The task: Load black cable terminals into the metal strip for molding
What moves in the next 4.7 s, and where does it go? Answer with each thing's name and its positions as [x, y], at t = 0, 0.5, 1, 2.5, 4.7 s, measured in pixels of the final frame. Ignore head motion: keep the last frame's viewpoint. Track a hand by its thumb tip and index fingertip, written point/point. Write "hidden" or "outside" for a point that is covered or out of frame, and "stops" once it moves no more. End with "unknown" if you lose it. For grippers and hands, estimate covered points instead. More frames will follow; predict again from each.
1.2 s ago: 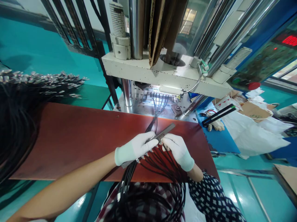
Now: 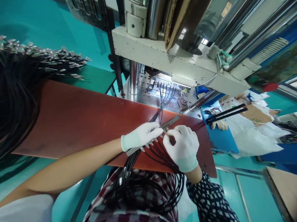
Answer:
slotted metal strip: [154, 134] [155, 133] [156, 132] [154, 131] [172, 133]
slotted metal strip: [166, 84] [166, 84] [166, 84] [166, 84] [156, 106]
bundle of black cables: [148, 199] [148, 198] [146, 199] [141, 201] [157, 179]
left hand: [163, 130]/[157, 136] [163, 128]/[156, 135] [163, 128]/[156, 135] [162, 124]/[155, 133] [147, 144]/[147, 154]
right hand: [169, 133]/[169, 134] [164, 136]/[165, 136] [160, 139]/[160, 140] [148, 149]/[150, 149] [155, 108]/[161, 109]

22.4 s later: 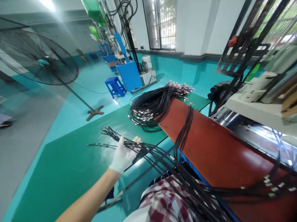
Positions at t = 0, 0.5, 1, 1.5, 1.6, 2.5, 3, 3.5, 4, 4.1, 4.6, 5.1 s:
slotted metal strip: hidden hidden outside [291, 164] [289, 163] outside outside outside outside outside outside outside
bundle of black cables: [179, 173] [158, 179] [217, 207] outside outside [207, 179] [199, 174] [204, 175] [202, 173] stops
left hand: [126, 137]/[137, 137] [155, 102]/[150, 106] [195, 107]/[193, 106] [263, 155]/[261, 149] [266, 159]/[261, 153] [294, 165]/[277, 179] [292, 169]/[268, 169] [289, 168]/[268, 172] [290, 169]/[270, 175] [289, 170]/[271, 176] [290, 174]/[263, 170] [289, 168]/[270, 173]

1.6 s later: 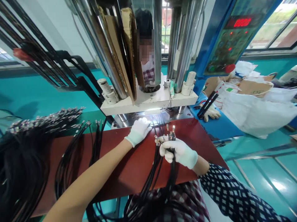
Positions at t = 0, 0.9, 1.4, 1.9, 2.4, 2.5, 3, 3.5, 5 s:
slotted metal strip: [151, 126] [143, 139] [143, 135] [141, 138] [140, 138] [140, 139] [140, 135] [138, 138] [140, 139]
bundle of black cables: [155, 205] outside [108, 220] [109, 216] [108, 217] [107, 217] [105, 215] [105, 216] [108, 218]
left hand: [151, 127]/[149, 125] [149, 129]/[150, 144] [150, 132]/[147, 141] [148, 133]/[147, 143] [148, 134]/[148, 144] [148, 135]/[148, 145] [150, 136]/[145, 144] [147, 134]/[147, 143] [148, 136]/[147, 145]
right hand: [162, 144]/[155, 142] [147, 155]/[148, 161] [145, 158]/[148, 167] [150, 160]/[155, 159] [149, 160]/[153, 158] [148, 156]/[151, 157] [146, 155]/[148, 160] [151, 157]/[151, 157] [153, 159]/[155, 155]

